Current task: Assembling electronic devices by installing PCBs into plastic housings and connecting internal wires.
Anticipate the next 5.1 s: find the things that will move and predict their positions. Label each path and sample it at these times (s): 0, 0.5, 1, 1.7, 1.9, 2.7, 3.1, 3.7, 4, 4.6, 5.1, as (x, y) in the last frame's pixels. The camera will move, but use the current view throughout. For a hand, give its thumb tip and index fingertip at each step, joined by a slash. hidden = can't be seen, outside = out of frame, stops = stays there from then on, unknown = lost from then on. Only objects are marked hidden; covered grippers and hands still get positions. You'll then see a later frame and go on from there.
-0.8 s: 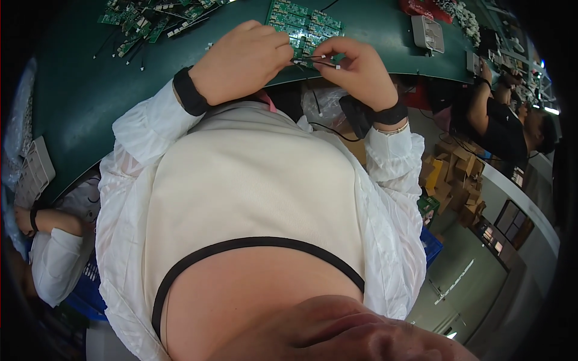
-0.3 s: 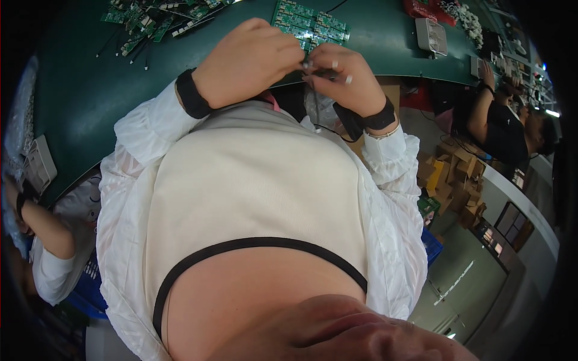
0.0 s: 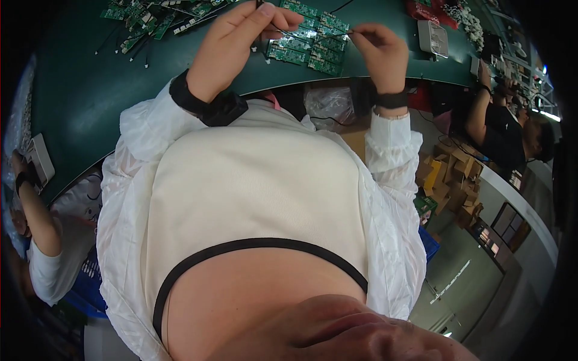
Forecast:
bunch of black wires with white connectors: (259, 18) (269, 27) (276, 36) (273, 36) (276, 38) (265, 32) (267, 33) (274, 36) (279, 40) stops
black wire with white connectors: (312, 37) (347, 33) (338, 38) (340, 15) (338, 11) (338, 11) (338, 11) (338, 11) (338, 11) (338, 11) hidden
black wire with white connectors: hidden hidden hidden hidden hidden (294, 47) (296, 62) (350, 61) (349, 62) (343, 55) (346, 29)
left hand: (271, 16)/(282, 20) (273, 7)/(293, 22) (280, 22)/(299, 32) (277, 21)/(295, 35) (281, 22)/(301, 32) (277, 22)/(288, 33) (278, 23)/(284, 34) (280, 30)/(293, 42) (285, 31)/(302, 39) stops
right hand: (350, 37)/(350, 32) (339, 27)/(341, 24) (333, 28)/(336, 24) (339, 28)/(345, 28) (316, 50)/(316, 42) (324, 50)/(321, 33) (286, 49)/(286, 35) (332, 41)/(335, 36) (333, 39)/(335, 36) (330, 37)/(332, 33) (333, 38)/(338, 35)

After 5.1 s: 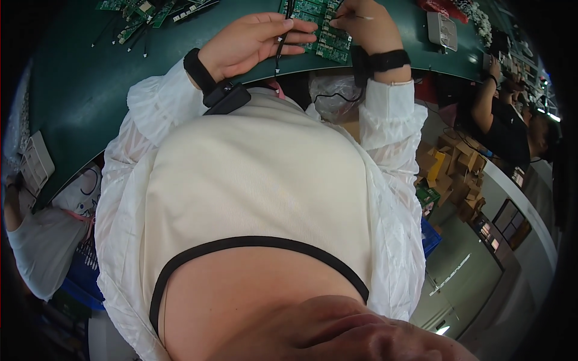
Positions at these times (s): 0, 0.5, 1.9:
bunch of black wires with white connectors: (284, 29) (288, 41) (282, 25)
black wire with white connectors: hidden (309, 12) (340, 45)
left hand: (289, 17)/(309, 25) (297, 31)/(309, 42) (287, 15)/(307, 21)
right hand: (339, 24)/(345, 22) (311, 28)/(309, 21) (339, 39)/(337, 34)

